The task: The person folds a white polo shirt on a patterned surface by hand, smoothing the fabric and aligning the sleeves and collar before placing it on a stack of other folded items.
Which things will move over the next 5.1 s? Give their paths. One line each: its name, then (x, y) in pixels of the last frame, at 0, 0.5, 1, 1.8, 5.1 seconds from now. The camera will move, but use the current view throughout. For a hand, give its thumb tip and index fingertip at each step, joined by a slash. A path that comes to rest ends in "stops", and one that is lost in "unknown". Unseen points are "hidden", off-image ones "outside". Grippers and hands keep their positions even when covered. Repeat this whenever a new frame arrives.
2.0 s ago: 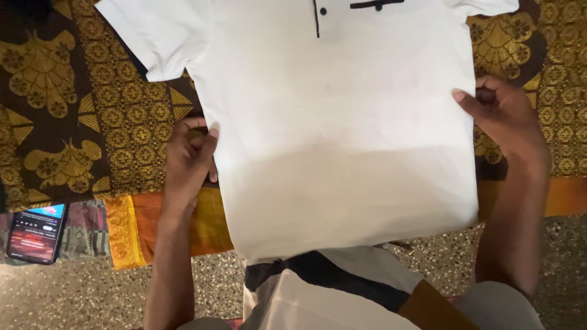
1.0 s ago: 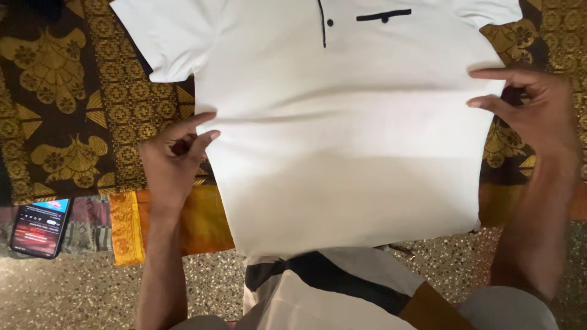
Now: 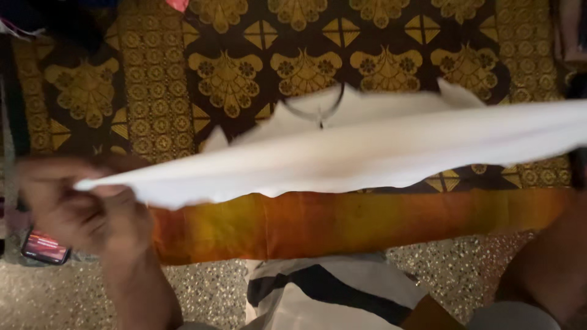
white polo shirt with black trim: (339, 151) (351, 116) (329, 88) (335, 93) (334, 75)
left hand: (158, 131)/(154, 128) (151, 40)/(147, 40) (195, 80)/(182, 85) (194, 121)/(179, 98) outside
right hand: (559, 101)/(561, 97) (514, 14)/outside (470, 49)/(483, 37) (477, 114)/(491, 108) unknown

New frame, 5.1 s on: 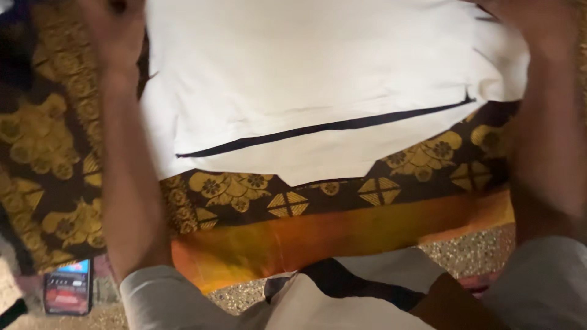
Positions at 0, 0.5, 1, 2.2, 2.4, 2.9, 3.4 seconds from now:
left hand: outside outside/(132, 2) unknown

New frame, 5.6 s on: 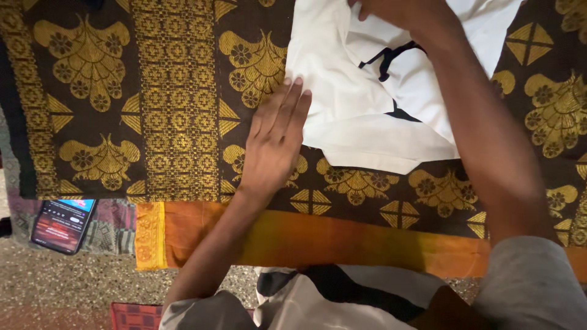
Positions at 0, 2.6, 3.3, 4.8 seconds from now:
white polo shirt with black trim: (385, 78) (395, 85) (396, 84) (420, 86)
left hand: (291, 122)/(302, 97) (330, 85)/(335, 45) (374, 41)/outside (361, 49)/outside

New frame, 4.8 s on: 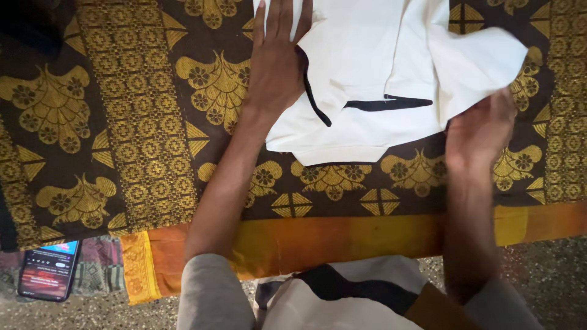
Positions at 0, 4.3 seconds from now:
white polo shirt with black trim: (362, 73) (327, 66)
left hand: (302, 51)/outside outside
right hand: (496, 91)/(490, 71) (374, 107)/(378, 76)

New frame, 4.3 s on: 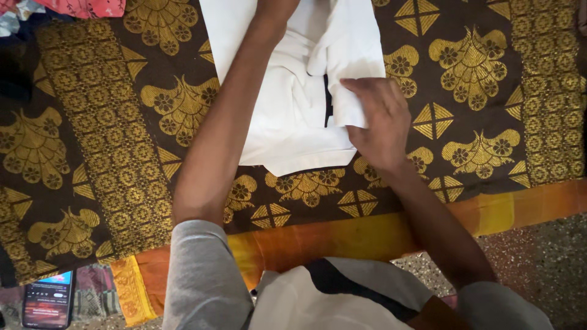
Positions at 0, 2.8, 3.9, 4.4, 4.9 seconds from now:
white polo shirt with black trim: (303, 78) (309, 68) stops
right hand: (351, 114)/(348, 84) (340, 121)/(333, 86) (336, 134)/(332, 121) (337, 128)/(331, 117) (372, 96)/(385, 66)

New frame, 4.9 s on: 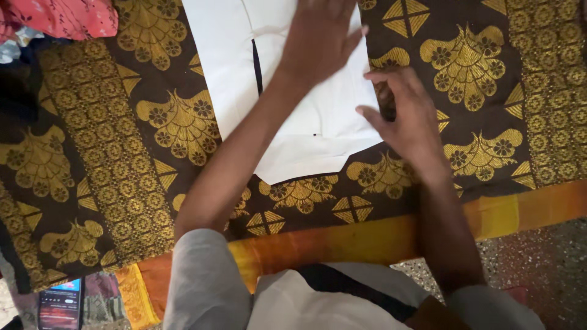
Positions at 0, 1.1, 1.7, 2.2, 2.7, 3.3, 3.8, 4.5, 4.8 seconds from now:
white polo shirt with black trim: (292, 82) (293, 94) (291, 95) (301, 76) (289, 88) (294, 104) (298, 109) (303, 118) (303, 120)
right hand: (358, 108)/(369, 79) (372, 126)/(388, 112) (381, 104)/(388, 90) outside (362, 19)/outside (358, 94)/(353, 91) (366, 119)/(364, 116) (364, 136)/(361, 134) (362, 140)/(364, 135)

